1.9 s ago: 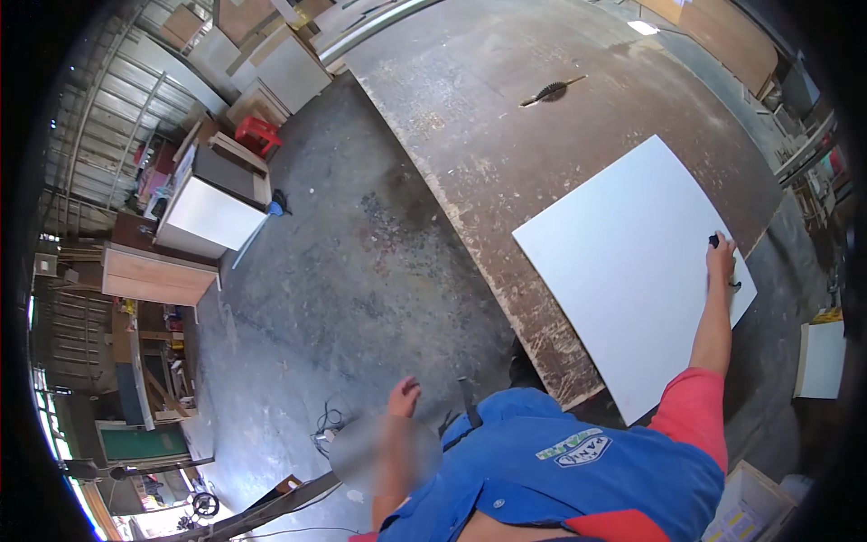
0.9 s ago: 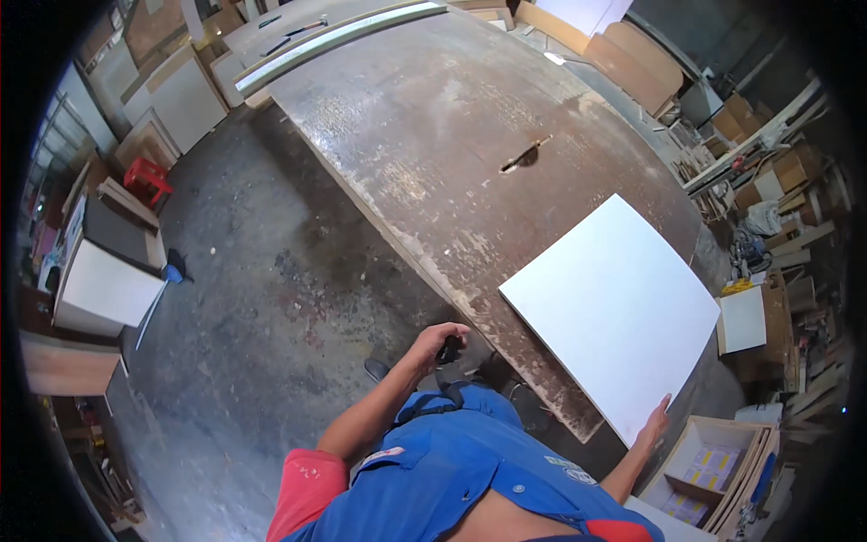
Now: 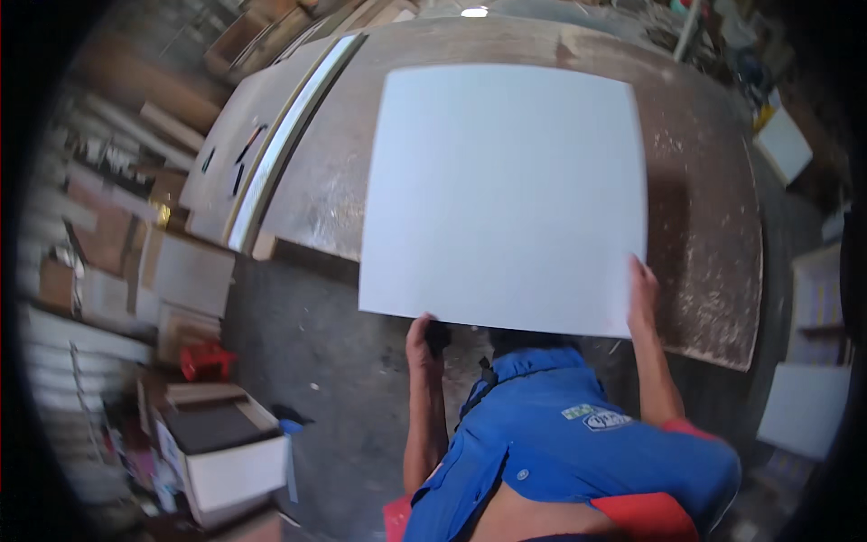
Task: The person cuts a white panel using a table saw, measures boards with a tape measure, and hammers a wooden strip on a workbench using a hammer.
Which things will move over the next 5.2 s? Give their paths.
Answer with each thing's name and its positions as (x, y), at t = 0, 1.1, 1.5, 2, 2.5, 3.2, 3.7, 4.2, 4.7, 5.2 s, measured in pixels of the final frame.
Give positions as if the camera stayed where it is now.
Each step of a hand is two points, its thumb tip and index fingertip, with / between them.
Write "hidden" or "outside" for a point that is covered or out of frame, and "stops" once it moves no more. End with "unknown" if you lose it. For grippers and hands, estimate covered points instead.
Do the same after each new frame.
white square panel: (504, 196) (469, 182) (472, 182) (484, 166) (486, 169) (488, 168) (487, 167) (486, 167) (486, 159) (481, 150)
black tape measure: (438, 335) (361, 252) (347, 217) (360, 202) (354, 199) (352, 198) (352, 199) (348, 202) (354, 201) (322, 228)
left hand: (423, 310)/(435, 312) (377, 230)/(385, 237) (364, 201)/(367, 196) (377, 187)/(378, 188) (367, 187)/(369, 191) (367, 184)/(367, 190) (365, 186)/(370, 188) (363, 187)/(369, 186) (364, 185)/(370, 182) (329, 215)/(336, 216)
right hand: (636, 255)/(628, 261) (475, 268)/(499, 254) (503, 280)/(538, 266) (517, 261)/(557, 253) (512, 259)/(551, 256) (521, 253)/(554, 257) (522, 254)/(553, 255) (526, 256)/(554, 257) (536, 251)/(565, 257) (591, 307)/(641, 346)

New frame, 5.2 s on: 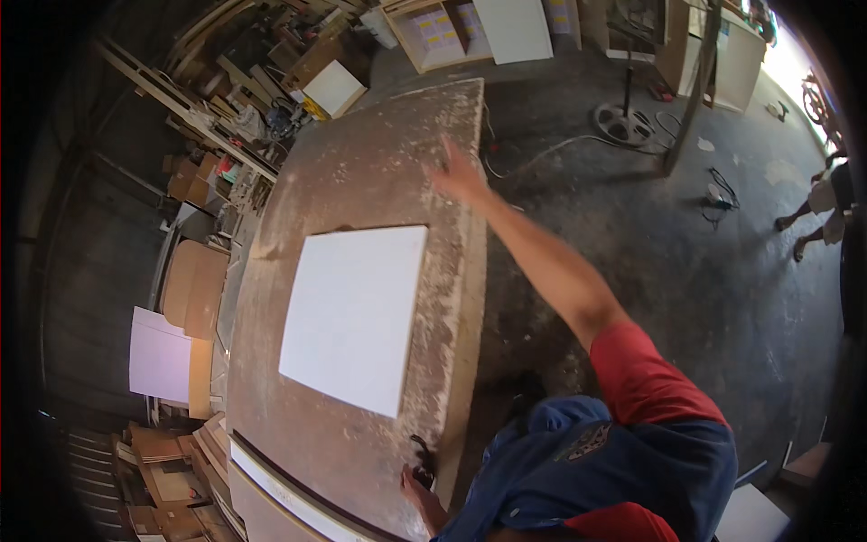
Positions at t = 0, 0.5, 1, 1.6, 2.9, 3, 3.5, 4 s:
black tape measure: (423, 476) (542, 480) (559, 525) outside outside outside outside outside
left hand: (407, 465)/(409, 461) (545, 455)/(543, 436) (619, 534)/(632, 508) outside outside outside outside outside
right hand: (425, 169)/(447, 137) (600, 420)/(596, 410) (624, 522)/(596, 522) outside/(596, 517) outside outside outside (474, 489)/(485, 482)

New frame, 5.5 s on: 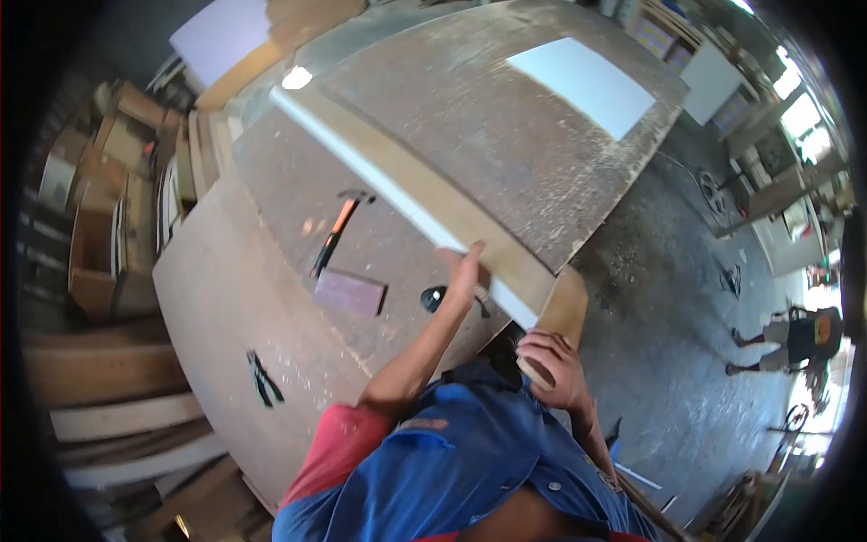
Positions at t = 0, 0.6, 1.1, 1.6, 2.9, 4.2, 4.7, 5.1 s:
long wooden T-shaped saw fence: (427, 196) (487, 163) (468, 168) (458, 167) stops
orange and black claw hammer: (337, 230) (337, 230) (350, 210) (559, 275) (523, 202) (388, 91) (392, 152) (436, 217)
left hand: (475, 239)/(466, 238) (306, 291)/(288, 286) (344, 233)/(338, 227) (519, 317)/(521, 293) (449, 256)/(442, 237) (423, 233)/(401, 220) (417, 232)/(399, 219) (405, 220)/(387, 207)
right hand: (533, 374)/(521, 346) (531, 334)/(521, 312) (524, 343)/(526, 331) (539, 274)/(526, 277) (527, 222)/(532, 224) (404, 97)/(409, 98) (405, 186)/(406, 176) (479, 230)/(480, 216)

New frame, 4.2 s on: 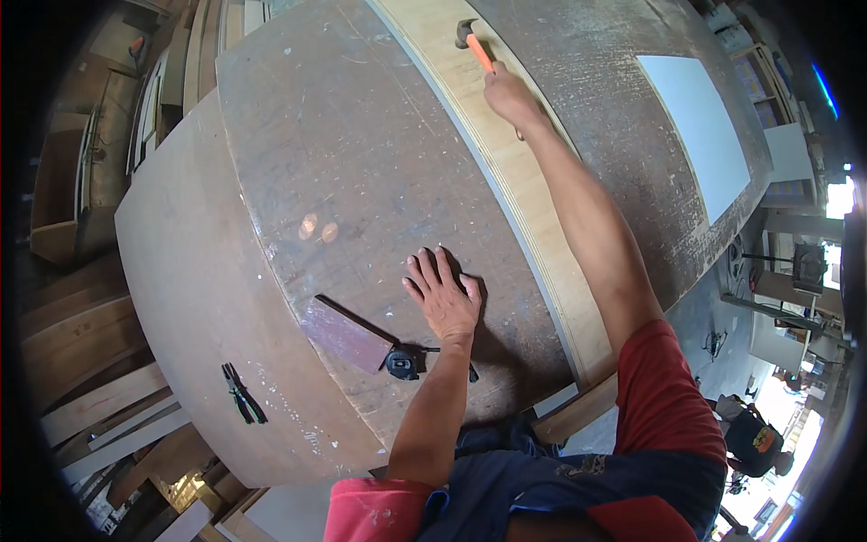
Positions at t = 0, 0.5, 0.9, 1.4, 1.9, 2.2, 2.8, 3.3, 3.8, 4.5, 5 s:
orange and black claw hammer: (485, 61) (472, 203) (501, 310) (554, 356) stops
left hand: (463, 274)/(436, 246) (454, 268)/(433, 244) (441, 242)/(420, 220) (566, 230)/(547, 208) (585, 242)/(571, 240) (588, 241)/(574, 238) (566, 223)/(551, 219) (576, 241)/(556, 230) (576, 241)/(556, 231) (581, 248)/(563, 239) (584, 249)/(564, 239)
right hand: (492, 59)/(495, 61) (459, 213)/(463, 192) (541, 321)/(549, 301) (560, 483)/(579, 467) (570, 521)/(604, 504) (571, 522)/(604, 502) (574, 519)/(606, 497) (583, 525)/(607, 502) (582, 522)/(610, 501) (584, 523)/(611, 501) (591, 526)/(615, 503)

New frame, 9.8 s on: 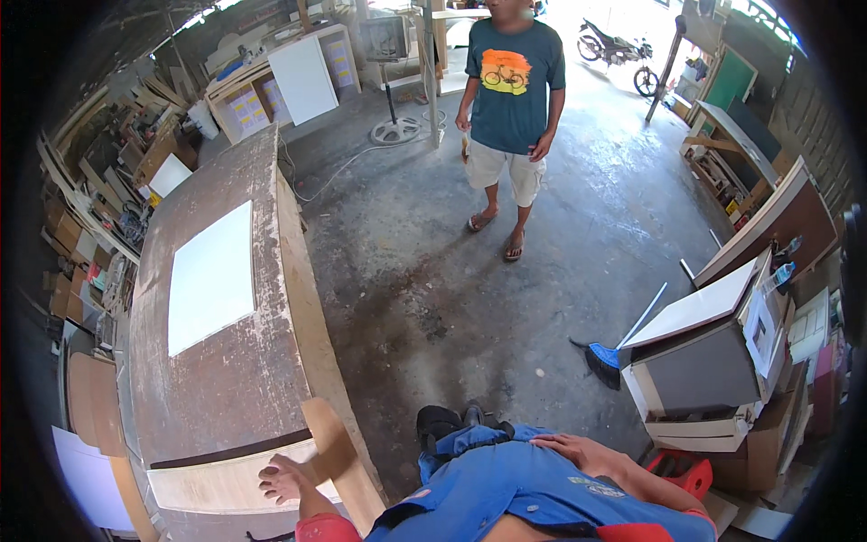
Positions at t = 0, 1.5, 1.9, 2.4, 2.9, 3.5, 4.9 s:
right hand: (559, 474)/(535, 437) (558, 476)/(534, 440) (556, 479)/(535, 439) (555, 478)/(533, 439) (549, 476)/(526, 434) (549, 477)/(524, 437) (498, 449)/(459, 399)

